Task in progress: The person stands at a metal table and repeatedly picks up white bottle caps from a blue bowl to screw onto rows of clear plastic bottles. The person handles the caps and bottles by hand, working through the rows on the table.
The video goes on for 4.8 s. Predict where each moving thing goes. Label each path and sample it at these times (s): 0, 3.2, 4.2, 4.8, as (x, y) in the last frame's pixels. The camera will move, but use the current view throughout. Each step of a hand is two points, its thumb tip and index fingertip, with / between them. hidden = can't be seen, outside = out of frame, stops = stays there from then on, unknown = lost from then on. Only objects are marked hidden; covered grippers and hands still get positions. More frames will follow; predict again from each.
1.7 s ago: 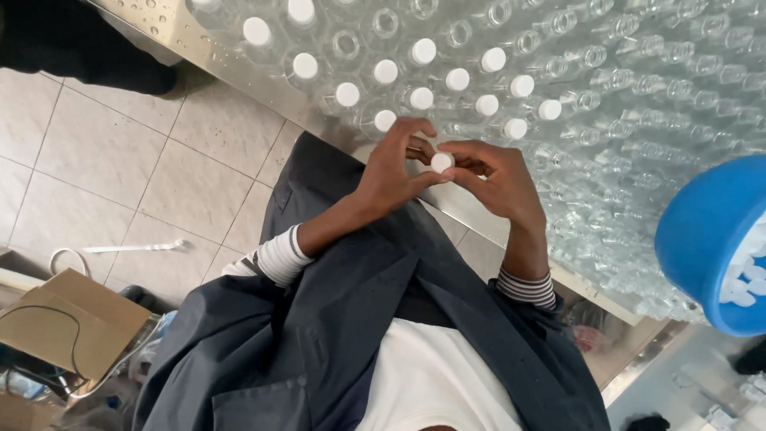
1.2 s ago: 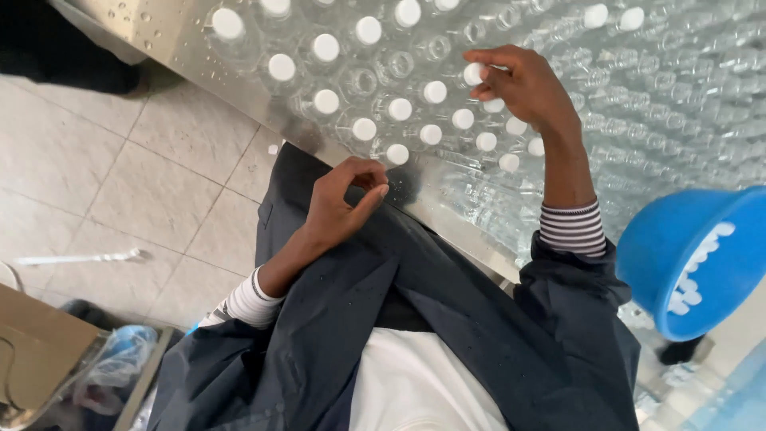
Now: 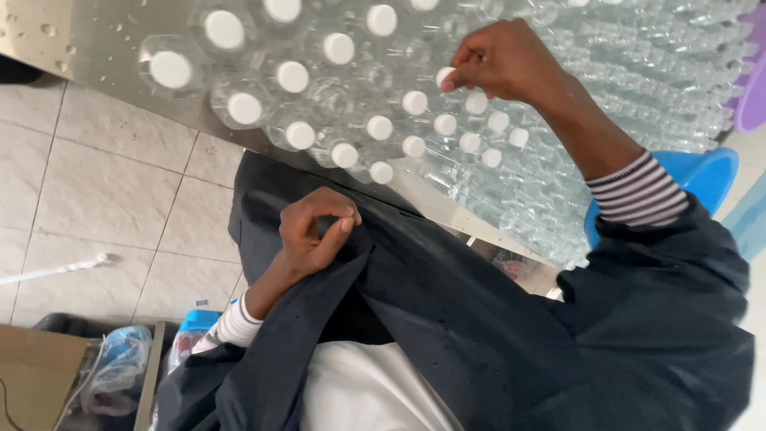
white bottle cap: (446, 79) (428, 119) stops
handful of white bottle caps: hidden (647, 170) (274, 272) (252, 248)
white bottle cap: hidden (698, 285) (360, 118) (360, 114)
white bottle cap: hidden hidden (268, 245) (245, 222)
left hand: (347, 219)/(349, 214) (658, 174)/(669, 154) (260, 269)/(273, 224) (234, 240)/(250, 202)
right hand: (440, 85)/(456, 77) (693, 289)/(706, 290) (357, 133)/(349, 105) (351, 124)/(374, 118)

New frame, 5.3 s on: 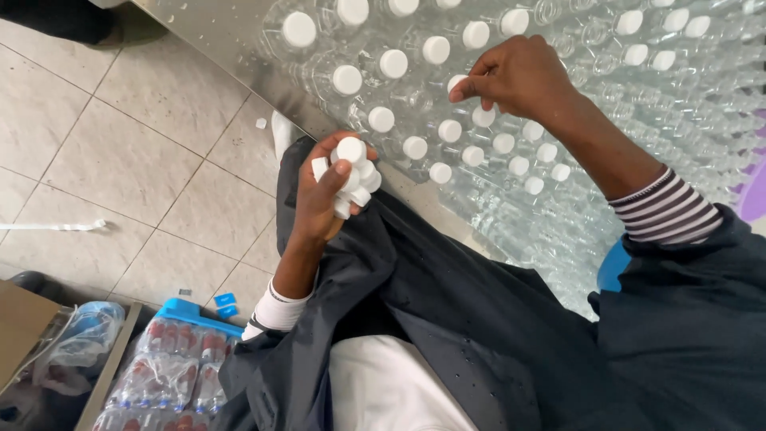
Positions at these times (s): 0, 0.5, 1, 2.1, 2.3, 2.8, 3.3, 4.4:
handful of white bottle caps: (348, 175) (353, 200) (382, 202) (396, 212) (395, 209) (398, 199) (393, 184) (414, 226)
white bottle cap: (458, 86) (466, 89) (473, 91) hidden hidden hidden hidden (468, 91)
white bottle cap: (351, 151) (353, 172) (386, 171) (434, 97) (433, 99) (434, 95) (438, 104) (429, 102)
left hand: (345, 160)/(356, 138) (348, 186)/(357, 158) (381, 192)/(389, 161) (410, 200)/(423, 176) (409, 197)/(420, 173) (413, 187)/(421, 166) (402, 165)/(415, 149) (437, 219)/(445, 197)
right hand: (449, 94)/(471, 95) (459, 92)/(466, 77) (458, 96)/(473, 57) (435, 112)/(425, 84) (430, 119)/(422, 87) (430, 114)/(423, 83) (433, 122)/(435, 90) (448, 212)/(444, 193)

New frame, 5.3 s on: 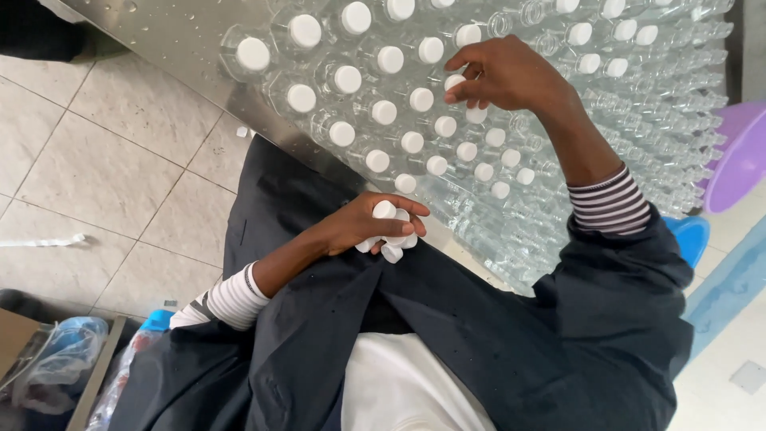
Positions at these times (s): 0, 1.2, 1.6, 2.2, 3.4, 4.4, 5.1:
handful of white bottle caps: (389, 230) (383, 249) (394, 265) (389, 259) (384, 226) (390, 252) (402, 226)
white bottle cap: hidden (407, 251) (463, 242) (488, 76) hidden (481, 74) (481, 74)
left hand: (412, 227)/(427, 216) (404, 246)/(422, 222) (415, 268)/(434, 256) (413, 261)/(420, 264) (400, 215)/(408, 222) (415, 247)/(420, 251) (428, 225)/(430, 231)
right hand: (446, 98)/(449, 76) (404, 260)/(403, 232) (457, 261)/(458, 231) (471, 82)/(481, 64) (479, 90)/(499, 86) (487, 39)/(500, 27) (484, 23)/(497, 30)

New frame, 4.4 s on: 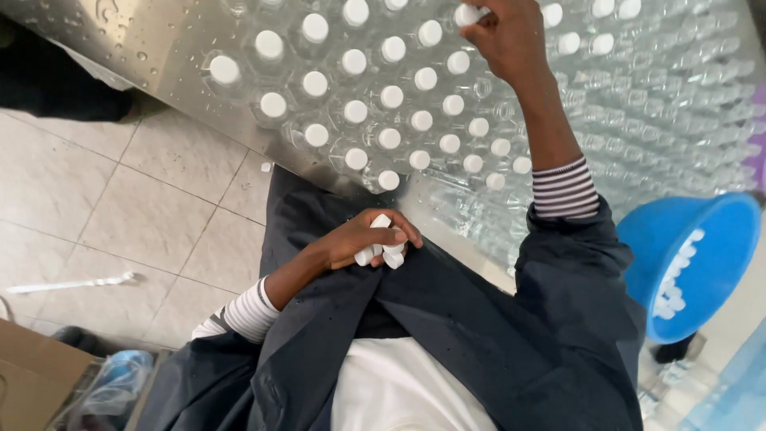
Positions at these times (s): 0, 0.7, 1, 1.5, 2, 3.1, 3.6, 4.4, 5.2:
handful of white bottle caps: (383, 243) (390, 214) (375, 222) (370, 234) (406, 247) (395, 222) (402, 228) (397, 231) (410, 227)
white bottle cap: hidden hidden hidden (396, 247) (498, 47) hidden hidden (496, 45) (496, 45)
white bottle cap: hidden hidden hidden hidden hidden hidden (430, 223) (488, 85) (485, 84)
left hand: (406, 235)/(414, 240) (416, 210)/(422, 218) (402, 211)/(410, 217) (389, 213)/(393, 220) (423, 232)/(420, 238) (420, 212)/(419, 214) (425, 199)/(424, 209) (418, 212)/(412, 218) (438, 214)/(432, 217)
right hand: (462, 28)/(472, 14) (453, 10)/(470, 16) (420, 41)/(436, 41) (395, 255)/(398, 233) (495, 56)/(506, 47) (485, 94)/(495, 93) (416, 234)/(427, 210) (488, 82)/(494, 73) (476, 83)/(489, 86)

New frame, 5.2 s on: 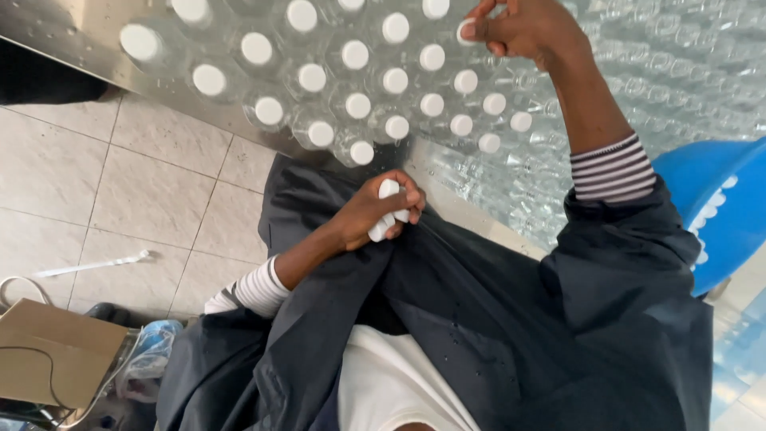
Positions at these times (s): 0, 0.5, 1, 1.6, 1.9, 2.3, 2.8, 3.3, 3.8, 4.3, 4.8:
handful of white bottle caps: (388, 210) (403, 217) (416, 202) (408, 205) (408, 196) (418, 195) (417, 213) (410, 219) (405, 213) (418, 211) (411, 205)
white bottle cap: hidden (419, 189) (475, 121) (498, 60) stops
white bottle cap: hidden hidden hidden hidden hidden (430, 179) (438, 185) (537, 33) (529, 33) (523, 31) (530, 31)
left hand: (417, 194)/(412, 197) (443, 206)/(439, 193) (435, 214)/(435, 193) (433, 209)/(430, 192) (433, 201)/(431, 185) (443, 202)/(448, 177) (449, 194)/(460, 147) (441, 211)/(458, 175) (438, 201)/(451, 170) (454, 196)/(466, 186) (421, 136)/(445, 171)
right hand: (458, 31)/(476, 32) (440, 195)/(432, 176) (475, 134)/(474, 110) (494, 57)/(497, 48) (491, 56)/(502, 57) (481, 49)/(499, 63) (441, 200)/(441, 171) (535, 51)/(545, 21) (539, 13)/(529, 29) (523, 16)/(530, 40) (439, 189)/(439, 164)

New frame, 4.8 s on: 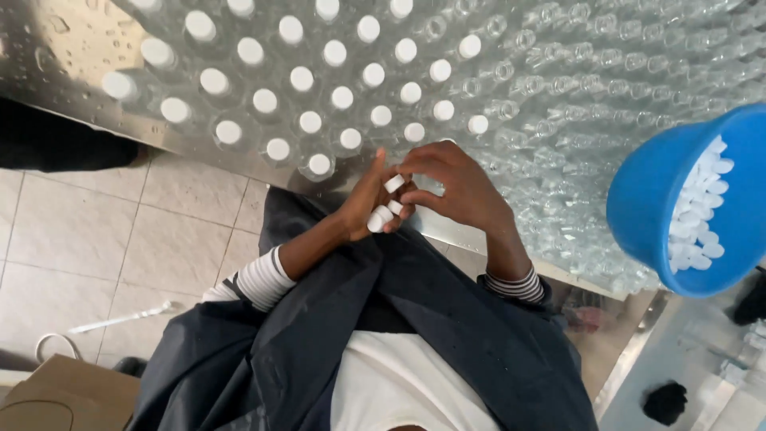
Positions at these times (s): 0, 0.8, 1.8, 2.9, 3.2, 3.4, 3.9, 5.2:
white bottle cap: (394, 183) (474, 87) stops
white bottle cap: hidden (394, 218) (408, 216) (393, 217) (392, 207) (395, 199) (404, 195) (441, 25)
left hand: (381, 149)/(412, 180) (387, 170)/(422, 180) (417, 199)/(432, 187) (396, 204)/(402, 201) (396, 196)/(404, 192) (399, 189)/(407, 185) (409, 183)/(415, 184) (394, 174)/(402, 153)
right hand: (400, 193)/(397, 170) (477, 82)/(473, 80) (468, 73)/(472, 86) (474, 65)/(474, 87) (472, 63)/(471, 77) (476, 64)/(473, 76) (473, 59)/(469, 76) (428, 36)/(435, 4)

